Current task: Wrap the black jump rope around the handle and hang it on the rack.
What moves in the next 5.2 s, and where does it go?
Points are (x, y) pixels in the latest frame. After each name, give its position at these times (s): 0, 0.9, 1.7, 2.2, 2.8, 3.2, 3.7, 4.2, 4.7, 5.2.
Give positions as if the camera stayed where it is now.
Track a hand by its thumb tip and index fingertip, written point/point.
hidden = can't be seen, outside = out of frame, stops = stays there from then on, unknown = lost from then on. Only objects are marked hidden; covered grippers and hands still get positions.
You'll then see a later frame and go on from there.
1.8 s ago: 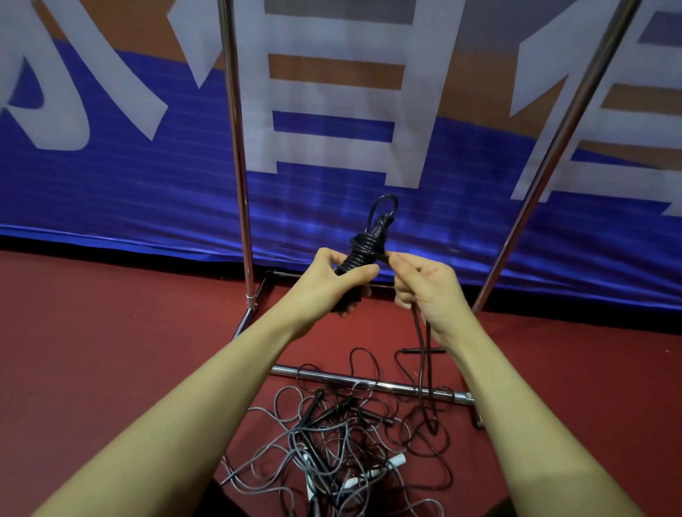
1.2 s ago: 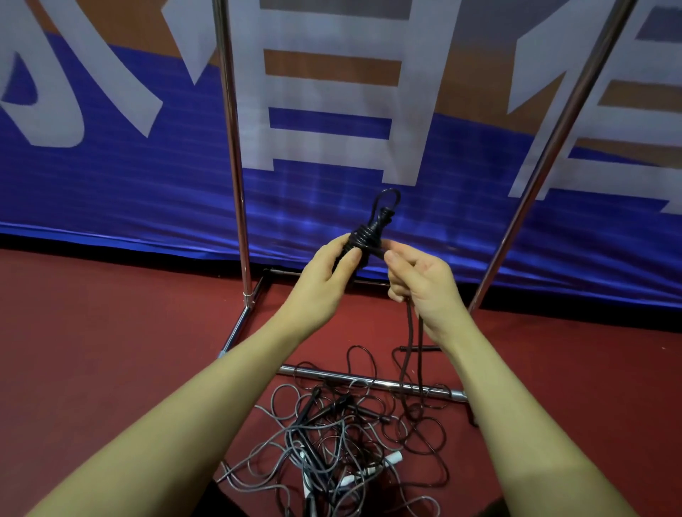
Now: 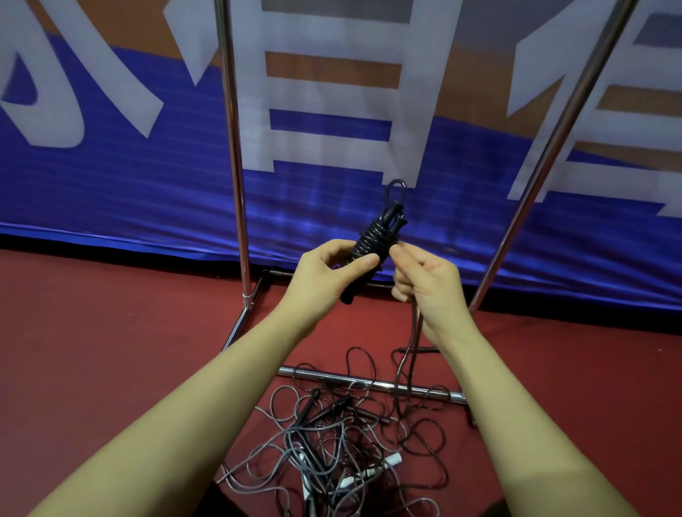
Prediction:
black jump rope: (373, 243) (366, 244) (380, 244) (381, 249) (360, 251) (375, 246) (369, 247) (373, 245) (390, 253) (379, 250)
left hand: (374, 258)/(369, 252) (380, 265)/(350, 251) (366, 236)/(371, 256) (365, 241)/(370, 273) (334, 231)/(359, 275) (390, 262)/(360, 265) (368, 258)/(362, 250) (368, 247)/(371, 254) (392, 259)/(377, 265) (367, 251)/(376, 252)
right hand: (390, 248)/(376, 242) (397, 249)/(386, 235) (402, 248)/(387, 236) (399, 250)/(387, 243) (384, 259)/(373, 239) (388, 258)/(383, 242) (395, 260)/(387, 261) (402, 253)/(393, 260) (410, 248)/(392, 237) (391, 258)/(393, 231)

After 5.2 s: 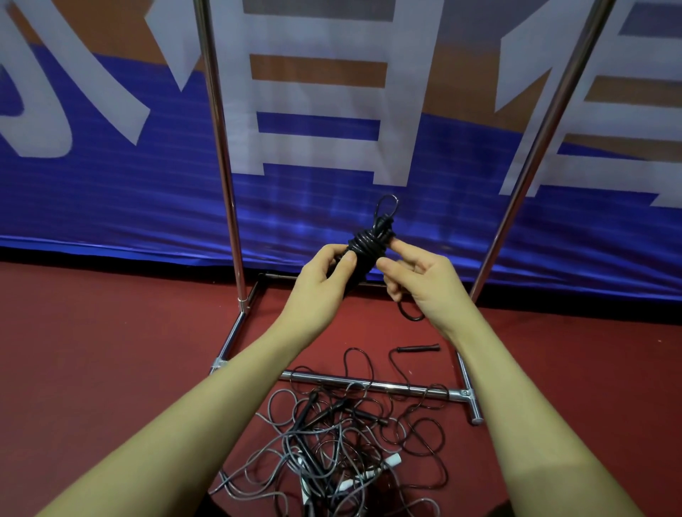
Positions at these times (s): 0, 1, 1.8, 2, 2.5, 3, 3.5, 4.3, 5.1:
black jump rope: (365, 250) (347, 260) (327, 258) (330, 261) (352, 249) (348, 253) (349, 256) (349, 262) (354, 253)
left hand: (353, 252)/(362, 253) (360, 238)/(337, 266) (329, 228)/(316, 260) (335, 228)/(331, 259) (359, 254)/(350, 261) (340, 245)/(349, 256) (369, 248)/(354, 269) (341, 218)/(347, 272) (347, 230)/(332, 275)
right hand: (378, 259)/(380, 231) (376, 262)/(379, 260) (393, 240)/(389, 251) (400, 240)/(399, 246) (404, 235)/(403, 247) (387, 244)/(388, 256) (388, 245)/(402, 257) (385, 245)/(399, 256) (378, 249)/(390, 259)

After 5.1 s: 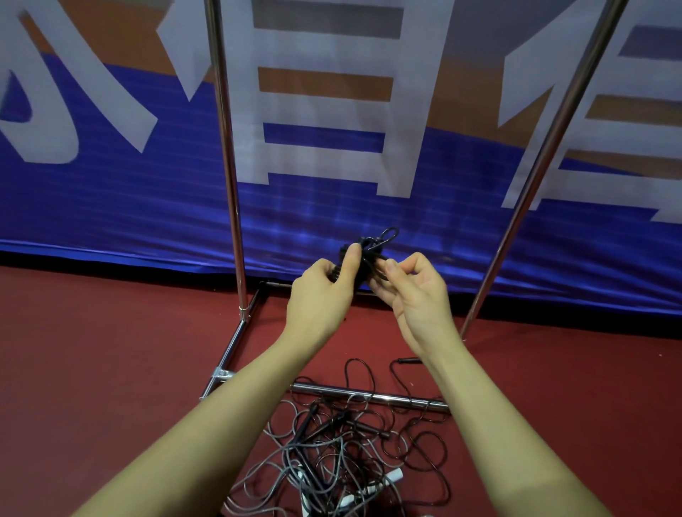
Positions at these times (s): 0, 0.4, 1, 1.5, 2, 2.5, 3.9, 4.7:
black jump rope: (362, 267) (357, 281) (363, 286) (367, 292) (372, 301) (376, 301) (363, 279) (364, 285)
left hand: (355, 243)/(340, 288) (357, 235)/(384, 282) (362, 249)/(370, 291) (369, 257)/(372, 299) (376, 260)/(384, 292) (390, 256)/(385, 288) (393, 271)/(359, 282) (383, 290)/(353, 272)
right hand: (386, 262)/(398, 272) (391, 261)/(405, 272) (390, 262)/(395, 265) (391, 260)/(400, 254) (397, 255)/(402, 250) (399, 252)/(404, 248) (404, 258)/(400, 255) (411, 248)/(415, 259)

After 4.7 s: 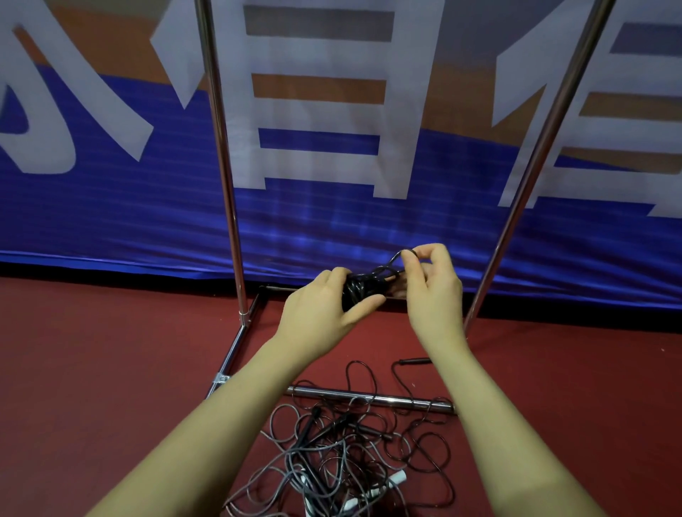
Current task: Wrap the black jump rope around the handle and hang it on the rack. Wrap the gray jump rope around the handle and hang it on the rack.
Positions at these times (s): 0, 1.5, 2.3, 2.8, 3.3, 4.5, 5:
black jump rope: (361, 288) (359, 294) (371, 224) outside outside outside outside
left hand: (380, 292)/(350, 275) (368, 285)/(340, 311) (369, 170)/(362, 199) outside outside outside (316, 231)/(316, 225)
right hand: (407, 250)/(411, 260) (415, 240)/(408, 250) (443, 105)/(436, 94) outside outside outside (380, 242)/(374, 237)

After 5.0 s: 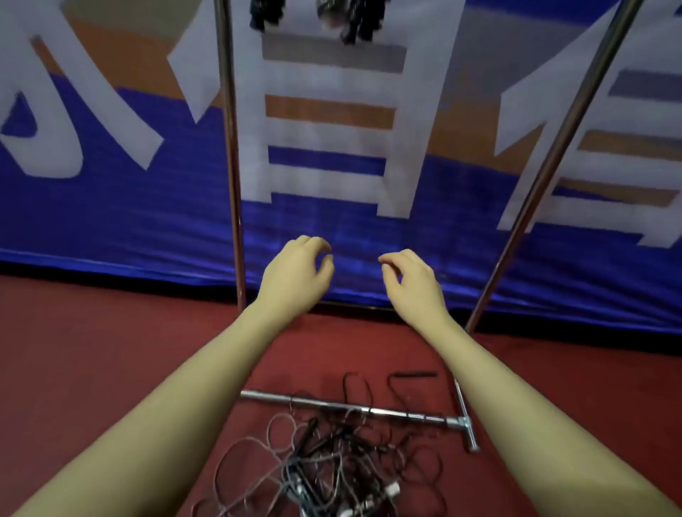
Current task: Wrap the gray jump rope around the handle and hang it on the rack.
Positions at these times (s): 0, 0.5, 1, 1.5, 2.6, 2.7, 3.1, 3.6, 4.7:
gray jump rope: (298, 472) (298, 472) (306, 484) (325, 446) (350, 371) (359, 348) (369, 333) (344, 329) (358, 334)
left hand: (327, 254)/(326, 246) (322, 391)/(324, 389) (326, 444)/(336, 428) (340, 389)/(342, 395) (338, 299)/(350, 309) (354, 319)/(368, 329) (373, 325)/(374, 328) (341, 289)/(341, 293) (343, 267)/(348, 271)
right hand: (387, 265)/(381, 258) (353, 416)/(355, 415) (339, 453)/(343, 455) (358, 388)/(354, 383) (360, 311)/(352, 315) (378, 295)/(371, 296) (400, 287)/(393, 286) (365, 331)/(364, 331) (356, 324)/(346, 343)

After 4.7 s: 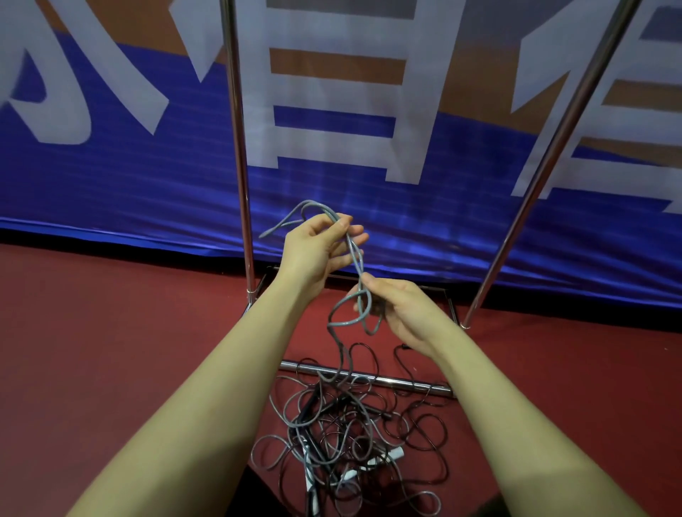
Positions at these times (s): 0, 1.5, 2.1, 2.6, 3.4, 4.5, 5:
gray jump rope: (358, 272) (404, 263) (404, 261) (405, 263) (366, 256) (405, 284) (387, 273)
left hand: (347, 219)/(351, 223) (379, 252)/(384, 279) (353, 268)/(351, 284) (394, 278)/(397, 260) (365, 236)/(372, 239) (396, 288)/(408, 290) (393, 267)/(395, 271)
right hand: (359, 276)/(348, 293) (434, 233)/(429, 234) (460, 230)/(455, 229) (451, 228)/(442, 225) (408, 246)/(378, 257) (441, 238)/(438, 231) (438, 241)/(414, 240)

